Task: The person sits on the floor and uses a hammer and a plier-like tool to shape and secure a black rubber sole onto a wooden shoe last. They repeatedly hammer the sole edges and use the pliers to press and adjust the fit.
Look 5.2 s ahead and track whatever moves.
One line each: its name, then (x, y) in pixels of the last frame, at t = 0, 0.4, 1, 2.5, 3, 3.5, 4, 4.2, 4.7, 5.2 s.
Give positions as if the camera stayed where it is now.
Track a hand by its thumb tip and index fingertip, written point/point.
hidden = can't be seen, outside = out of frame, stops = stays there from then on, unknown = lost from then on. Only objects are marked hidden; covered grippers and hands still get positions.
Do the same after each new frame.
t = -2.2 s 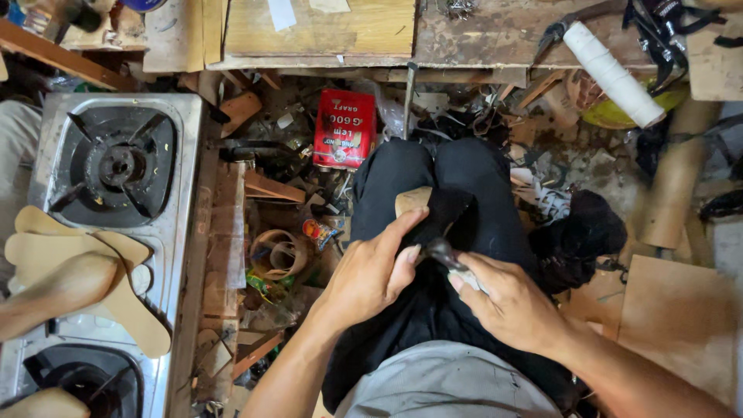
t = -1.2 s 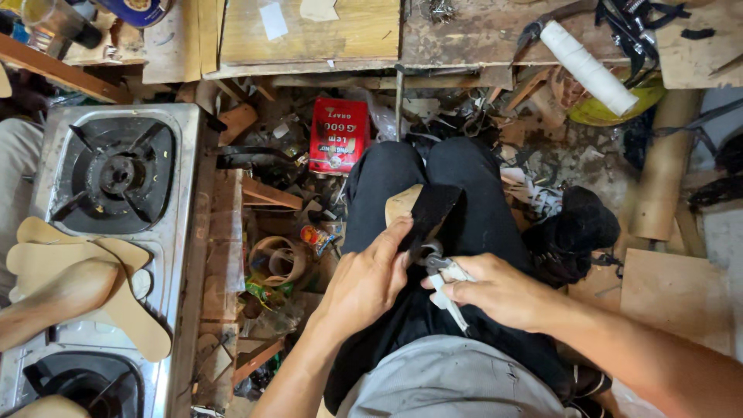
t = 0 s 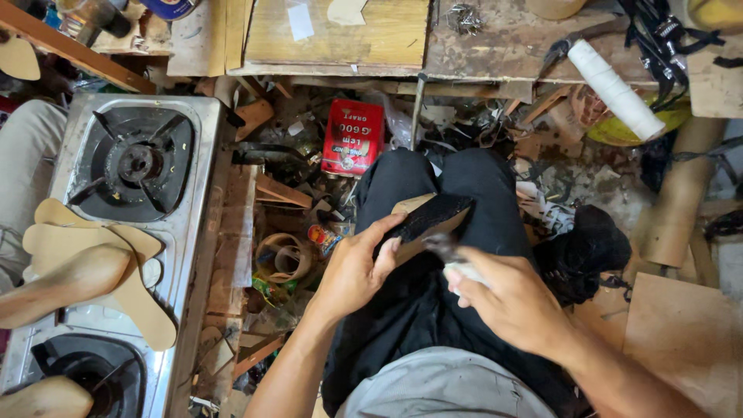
wooden shoe last with black woven upper: (425, 224) (420, 222) (421, 255) (457, 238) (455, 233) (456, 234) (460, 238) stops
pincers with white-wrapped handles: (457, 262) (485, 273) (687, 97) outside stops
hammer with white-wrapped handle: (607, 80) (607, 80) (607, 80) (529, 248) (690, 271) (510, 202) (694, 230) (515, 209) (506, 196) (569, 179)
left hand: (396, 244)/(399, 217) (392, 230)/(393, 201) (406, 214)/(401, 199) (477, 170)/(480, 167) (432, 136)/(476, 164) (433, 133)/(480, 152) (432, 136)/(484, 154) (421, 132)/(480, 145) (428, 130)/(477, 137) (435, 135)/(482, 157)
right hand: (456, 278)/(446, 262) (469, 262)/(456, 249) (667, 89)/(678, 82) (525, 271)/(529, 255) (595, 225)/(566, 228) (509, 214)/(518, 198) (580, 229)/(578, 224) (500, 233)/(500, 219) (503, 225)/(507, 198) (540, 195)/(543, 190)

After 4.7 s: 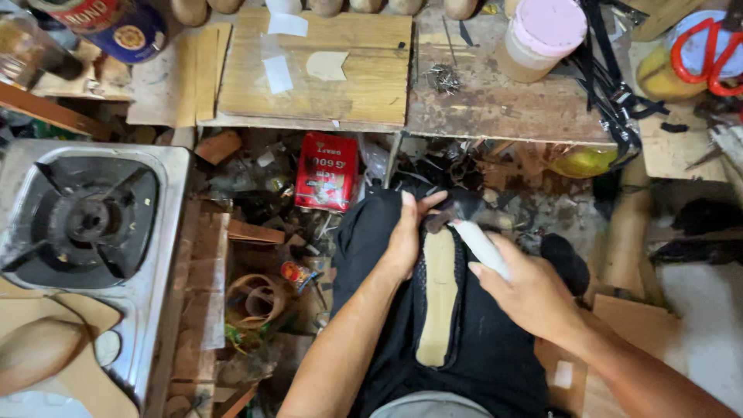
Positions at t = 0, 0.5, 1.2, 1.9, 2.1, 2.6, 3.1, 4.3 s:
wooden shoe last with black woven upper: (438, 293) (439, 293) (445, 303) (438, 337) (430, 333) (407, 293) (435, 297) (455, 331)
hammer with white-wrapped handle: (484, 250) (545, 245) (539, 265) (564, 160) (553, 128) stops
left hand: (407, 185)/(453, 186) (414, 189)/(459, 206) (418, 216)/(454, 231) (407, 270)/(448, 276) (393, 261)/(440, 277) (339, 217)/(398, 220) (379, 207)/(431, 193) (455, 352)/(456, 278)
right hand: (482, 277)/(484, 249) (519, 257)/(521, 251) (533, 289)/(536, 256) (562, 184)/(569, 138) (549, 150)/(549, 107) (477, 281)/(465, 256) (445, 376)/(470, 324) (458, 334)/(464, 274)

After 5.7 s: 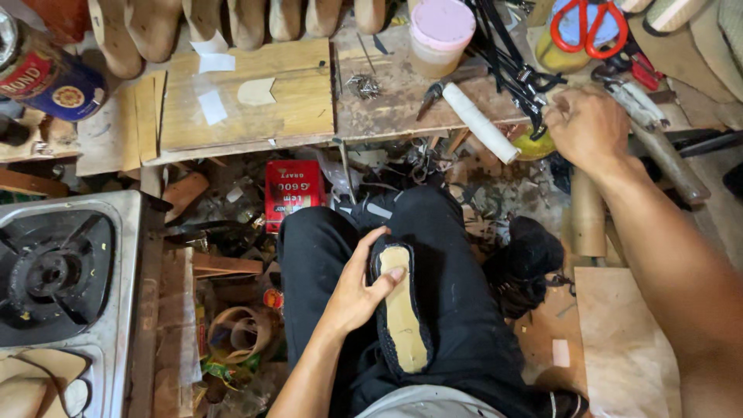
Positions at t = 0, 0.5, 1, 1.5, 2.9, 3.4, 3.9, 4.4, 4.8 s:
wooden shoe last with black woven upper: (401, 307) (384, 307) (393, 301) (426, 300) (426, 287) (373, 239) (392, 236) (391, 233) (395, 230)
pincers with white-wrapped handles: (635, 101) (630, 115) (625, 128) (472, 300) (480, 285) (419, 303) (404, 283) (394, 270) (421, 261)
left hand: (399, 274)/(386, 231) (374, 270)/(358, 235) (393, 270)/(372, 228) (433, 294)/(415, 235) (433, 330)/(397, 273) (353, 268)/(349, 230) (369, 277)/(372, 241) (375, 261)/(382, 234) (387, 251)/(392, 224)
right hand: (540, 100)/(551, 93) (580, 72)/(595, 70) (610, 117)/(609, 119) (479, 317)/(455, 313) (472, 293)/(462, 294) (420, 301)/(404, 298) (407, 299)/(401, 288) (407, 288)/(404, 270) (417, 277)/(415, 262)

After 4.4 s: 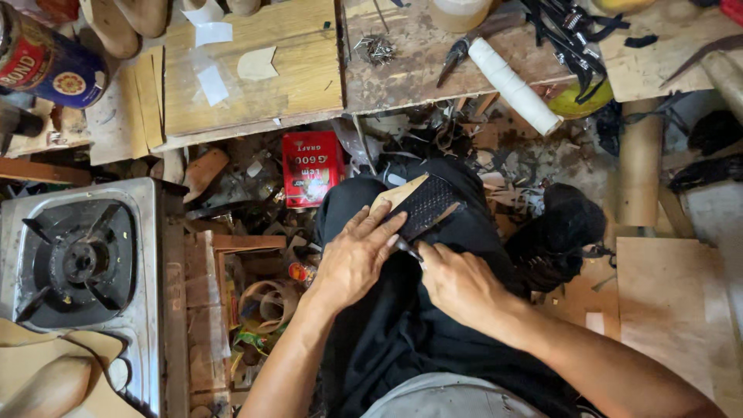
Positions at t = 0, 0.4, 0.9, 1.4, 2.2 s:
wooden shoe last with black woven upper: (411, 214) (416, 209) (423, 205) (426, 209) (421, 212)
pincers with white-wrapped handles: (414, 253) (445, 244) (438, 237) (458, 238) (491, 230)
left hand: (394, 243)/(402, 214) (407, 233)/(412, 203) (418, 224)/(421, 191) (421, 220)/(423, 184) (415, 218)/(417, 182)
right hand: (429, 271)/(426, 251) (441, 259)/(438, 242) (450, 250)/(450, 235) (457, 247)/(458, 240) (484, 237)/(481, 222)

